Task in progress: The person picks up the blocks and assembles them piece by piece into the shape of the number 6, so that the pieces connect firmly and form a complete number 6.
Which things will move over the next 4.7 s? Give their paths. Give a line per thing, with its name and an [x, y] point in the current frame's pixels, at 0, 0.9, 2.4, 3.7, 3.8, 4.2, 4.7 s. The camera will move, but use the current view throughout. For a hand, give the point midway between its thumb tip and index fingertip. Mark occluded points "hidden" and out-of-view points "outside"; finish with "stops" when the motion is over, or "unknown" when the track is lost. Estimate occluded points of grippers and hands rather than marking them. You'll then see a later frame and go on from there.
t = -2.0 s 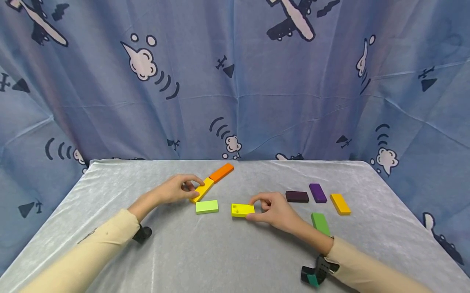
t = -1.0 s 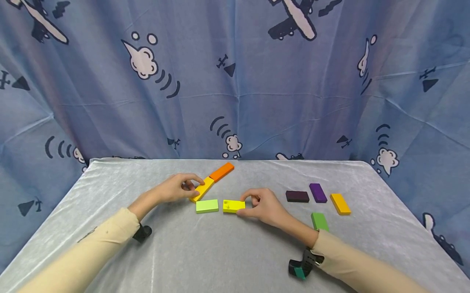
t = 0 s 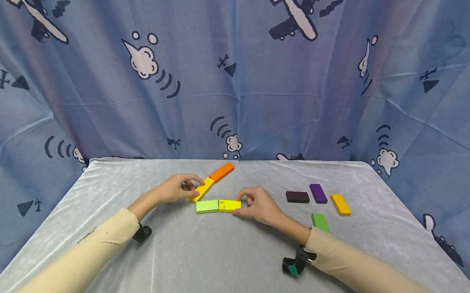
right hand: [242, 208] [256, 203] [321, 209] [331, 225] stops

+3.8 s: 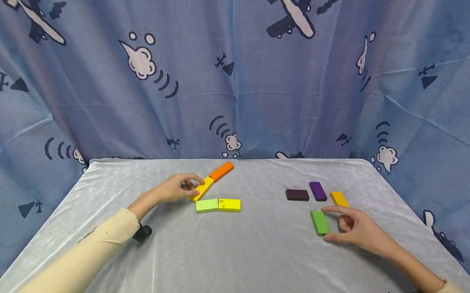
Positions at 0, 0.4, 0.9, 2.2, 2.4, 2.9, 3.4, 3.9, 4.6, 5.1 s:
green block: [320, 222] [320, 224] [318, 220] [286, 212] [282, 212] [267, 212] [259, 213] [253, 214] [251, 216] [248, 221]
right hand: [331, 223] [330, 224] [328, 221] [296, 212] [292, 212] [278, 212] [268, 214] [263, 215] [260, 216] [256, 221]

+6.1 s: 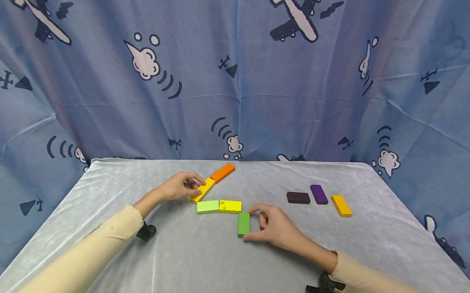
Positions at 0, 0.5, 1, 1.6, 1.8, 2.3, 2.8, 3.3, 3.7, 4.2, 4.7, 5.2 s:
right hand: [253, 226] [252, 226] [255, 223] [279, 214] [290, 210] [307, 205] [308, 198] [306, 197] [305, 197] [305, 198] [304, 200] [300, 201]

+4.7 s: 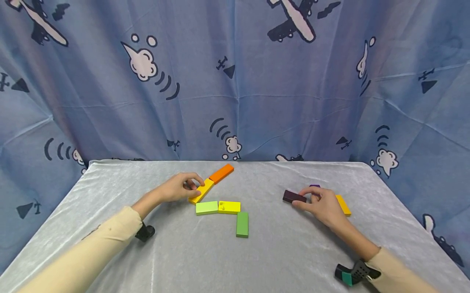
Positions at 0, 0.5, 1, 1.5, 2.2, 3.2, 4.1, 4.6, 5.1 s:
dark maroon block: [295, 198] [289, 199] [279, 202] [269, 206] [257, 214] [241, 228] [231, 240] [228, 244] [226, 245]
right hand: [303, 200] [298, 201] [289, 204] [278, 208] [267, 215] [251, 228] [241, 240] [237, 244] [234, 246]

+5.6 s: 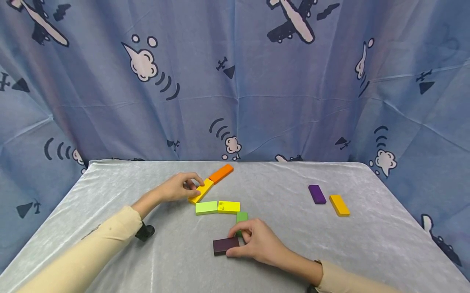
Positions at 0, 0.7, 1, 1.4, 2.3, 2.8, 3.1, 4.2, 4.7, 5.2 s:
right hand: [235, 246] [240, 245] [240, 245] [240, 244] [244, 239] [271, 224] [289, 216] [340, 199] [350, 203] [347, 205]

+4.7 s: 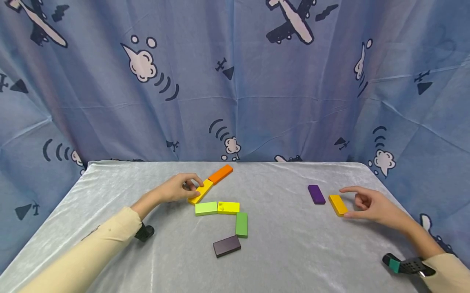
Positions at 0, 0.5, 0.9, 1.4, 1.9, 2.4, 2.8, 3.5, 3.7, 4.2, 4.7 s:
golden yellow block: [339, 205] [339, 205] [339, 205] [339, 205] [341, 200] [333, 201] [319, 202] [297, 204] [289, 205] [272, 207] [254, 213]
right hand: [349, 203] [346, 205] [346, 205] [347, 205] [348, 200] [339, 200] [326, 201] [304, 202] [297, 203] [280, 206] [262, 211]

